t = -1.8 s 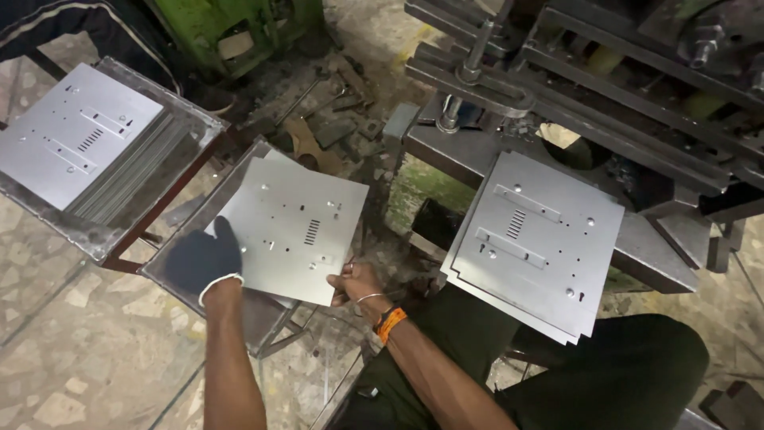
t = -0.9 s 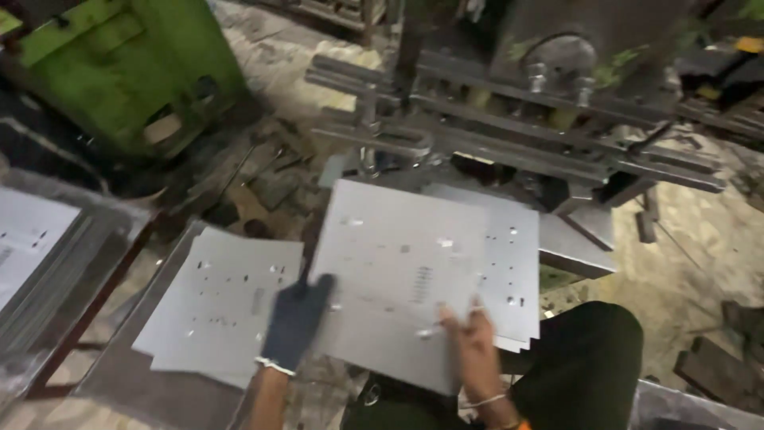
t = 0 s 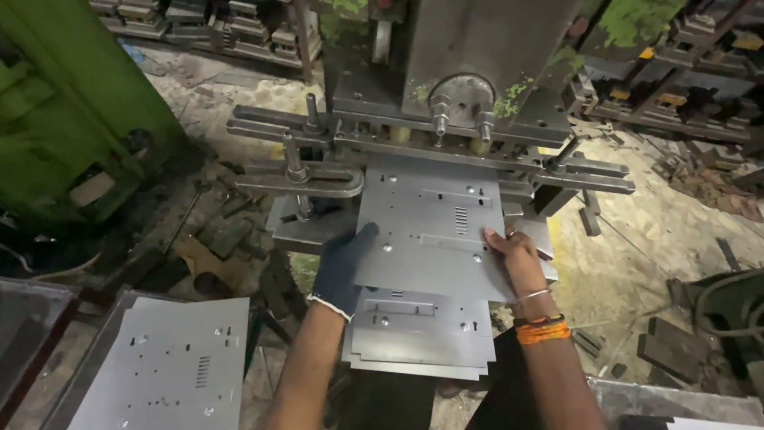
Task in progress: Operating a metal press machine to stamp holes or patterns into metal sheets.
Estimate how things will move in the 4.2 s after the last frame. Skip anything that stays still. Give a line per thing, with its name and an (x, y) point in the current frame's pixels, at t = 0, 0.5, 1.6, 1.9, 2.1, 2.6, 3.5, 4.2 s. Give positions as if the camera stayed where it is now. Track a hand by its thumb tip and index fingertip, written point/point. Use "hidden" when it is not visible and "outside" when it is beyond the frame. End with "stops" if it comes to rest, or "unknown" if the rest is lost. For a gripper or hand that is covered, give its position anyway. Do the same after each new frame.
perforated silver metal sheet: (432, 223) (432, 227) (446, 328) (450, 289) (451, 245) (434, 222) (435, 232) (412, 290)
left hand: (373, 229)/(379, 232) (371, 226)/(376, 229) (385, 300)/(404, 287) (399, 276)/(413, 255) (403, 227)/(412, 214) (388, 203)/(393, 196) (377, 213)/(380, 203) (273, 273)/(272, 266)
right hand: (489, 230)/(491, 238) (485, 229)/(482, 233) (420, 304)/(436, 227) (501, 276)/(532, 244) (502, 253)/(500, 243) (486, 228)/(490, 234) (486, 237)/(493, 249) (453, 266)/(465, 254)

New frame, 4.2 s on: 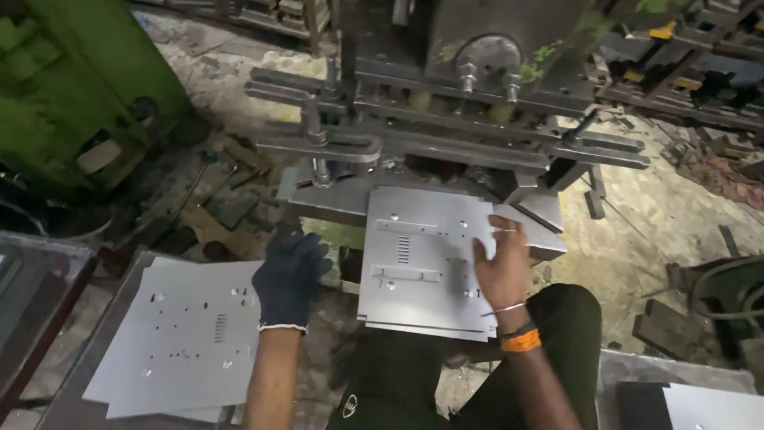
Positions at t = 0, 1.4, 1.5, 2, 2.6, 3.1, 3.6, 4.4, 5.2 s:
perforated silver metal sheet: (191, 332) (194, 337) (193, 336) (222, 310) (473, 217) (468, 192) (467, 196) (491, 258) (463, 198)
left hand: (295, 244)/(294, 237) (111, 342)/(107, 377) (98, 342)/(95, 374) (140, 318)/(162, 351) (418, 222)/(421, 215) (409, 185)/(413, 182) (407, 183)/(412, 179) (448, 267)/(458, 246) (406, 178)/(408, 177)
right hand: (477, 243)/(491, 232) (266, 361)/(266, 361) (269, 359)/(270, 359) (306, 327)/(315, 302) (535, 221)/(528, 211) (520, 198)/(514, 198) (515, 196)/(514, 195) (462, 264)/(480, 195) (519, 198)/(521, 198)

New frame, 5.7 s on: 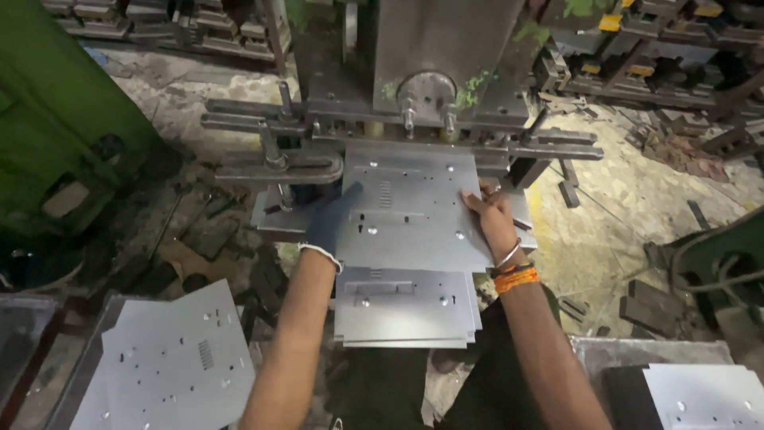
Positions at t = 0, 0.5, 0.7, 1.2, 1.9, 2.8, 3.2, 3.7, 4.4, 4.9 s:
perforated silver metal sheet: (412, 205) (397, 278) stops
perforated silver metal sheet: (178, 361) (178, 361) (172, 384) (180, 371) (406, 242) (409, 205) (409, 232) (421, 284) (409, 205) (406, 205)
left hand: (356, 190)/(360, 185) (238, 255)/(239, 259) (165, 311)/(122, 319) (158, 347)/(109, 363) (361, 239)/(362, 227) (358, 192)/(361, 188) (329, 205)/(360, 200) (374, 294)/(388, 270) (356, 194)/(362, 193) (352, 195)/(356, 194)
right hand: (464, 193)/(462, 187) (393, 252)/(393, 227) (248, 362)/(252, 332) (234, 377)/(232, 369) (468, 257)/(470, 248) (464, 209)/(468, 218) (457, 231)/(466, 228) (403, 277)/(411, 218) (463, 199)/(459, 199) (457, 202)/(456, 197)

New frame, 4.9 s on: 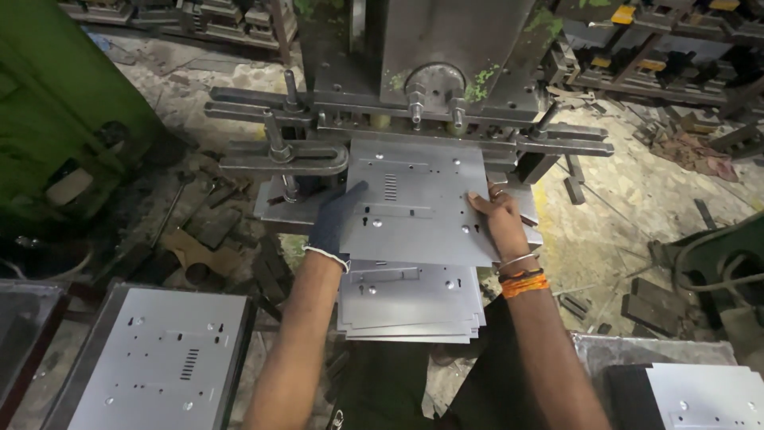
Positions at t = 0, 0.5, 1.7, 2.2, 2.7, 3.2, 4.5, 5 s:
perforated silver metal sheet: (418, 198) (395, 267) stops
perforated silver metal sheet: (159, 362) (159, 362) (177, 361) (178, 354) (174, 352) (313, 295) (416, 199) (404, 255)
left hand: (363, 186)/(367, 185) (268, 225)/(273, 219) (126, 364)/(115, 388) (119, 344)/(98, 372) (94, 340)/(78, 374) (250, 315)/(250, 285) (356, 191)/(360, 191) (317, 221)/(360, 215)
right hand: (471, 196)/(469, 191) (461, 205)/(480, 191) (235, 391)/(232, 387) (236, 383)/(239, 384) (232, 386)/(233, 383) (370, 301)/(376, 285) (474, 202)/(479, 213) (444, 229)/(447, 206)

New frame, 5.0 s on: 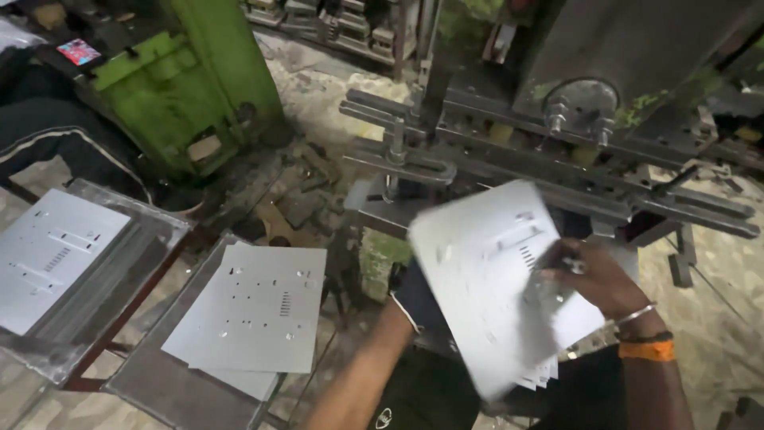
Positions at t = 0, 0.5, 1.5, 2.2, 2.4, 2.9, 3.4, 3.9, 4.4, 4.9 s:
perforated silver metal sheet: (501, 284) (532, 313) (526, 238) (525, 235) (514, 259) (505, 294) stops
perforated silver metal sheet: (260, 307) (260, 307) (260, 307) (260, 307) (260, 307) (272, 302) (292, 289) (481, 288) (530, 231) (525, 230)
left hand: (430, 227)/(471, 233) (491, 303)/(505, 291) (476, 210)/(481, 209) (476, 203)/(480, 195) (450, 217)/(448, 211) (236, 267)/(205, 264) (267, 295)/(233, 299) (424, 284)/(429, 275) (483, 210)/(485, 213) (468, 206)/(470, 209)
right hand: (547, 271)/(554, 250) (530, 300)/(565, 245) (587, 248)/(582, 250) (582, 239)/(588, 232) (580, 262)/(601, 249) (334, 314)/(344, 291) (339, 330)/(334, 315) (541, 316)/(549, 311) (595, 241)/(592, 248) (590, 237)/(583, 239)

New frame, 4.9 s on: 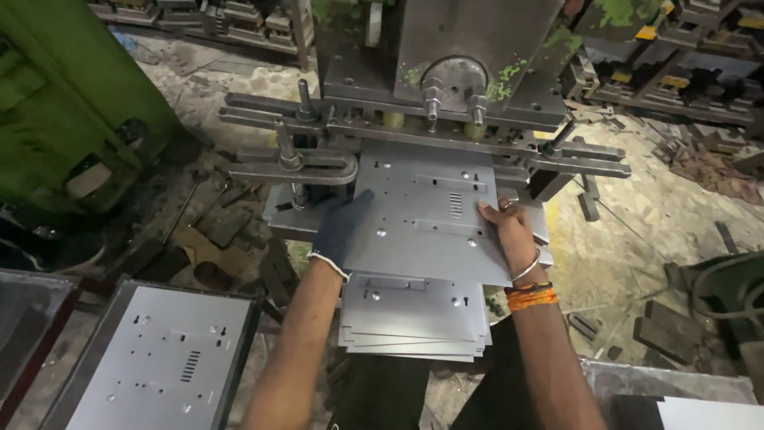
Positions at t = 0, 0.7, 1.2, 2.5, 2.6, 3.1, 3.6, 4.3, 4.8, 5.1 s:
perforated silver metal sheet: (427, 209) (426, 216) (440, 307) (431, 213) (431, 212) (433, 247) (426, 257) stops
left hand: (367, 198)/(371, 200) (367, 204)/(371, 203) (344, 235)/(391, 233) (368, 224)/(374, 217) (365, 225)/(372, 220) (267, 247)/(271, 250) (107, 360)/(82, 356) (113, 377)/(57, 369) (133, 361)/(84, 372) (114, 363)/(92, 380)
right hand: (481, 205)/(477, 208) (475, 204)/(481, 206) (417, 262)/(411, 200) (483, 210)/(479, 208) (483, 209)/(479, 208) (485, 235)/(497, 219) (269, 335)/(269, 313) (232, 396)/(246, 375) (219, 398)/(227, 379) (221, 400)/(231, 378)

